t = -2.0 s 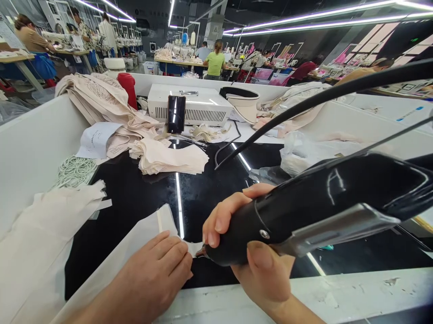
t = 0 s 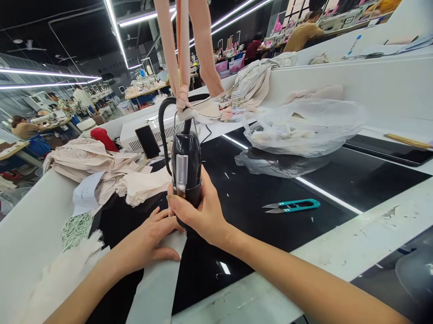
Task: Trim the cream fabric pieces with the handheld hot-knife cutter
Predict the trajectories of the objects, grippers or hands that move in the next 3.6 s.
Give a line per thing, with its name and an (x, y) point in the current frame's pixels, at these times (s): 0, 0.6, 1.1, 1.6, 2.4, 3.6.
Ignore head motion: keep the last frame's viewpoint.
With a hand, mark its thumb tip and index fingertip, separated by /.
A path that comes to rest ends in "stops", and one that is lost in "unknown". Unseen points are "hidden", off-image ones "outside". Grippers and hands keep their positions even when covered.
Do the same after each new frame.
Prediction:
left hand: (178, 255)/(186, 234) (176, 254)/(187, 223) (178, 256)/(191, 221) (175, 256)/(184, 232) (178, 260)/(188, 226) (179, 253)/(191, 224)
right hand: (165, 196)/(181, 184) (159, 195)/(176, 183) (159, 198)/(175, 185) (161, 192)/(177, 180) (163, 198)/(177, 185) (159, 205)/(174, 190)

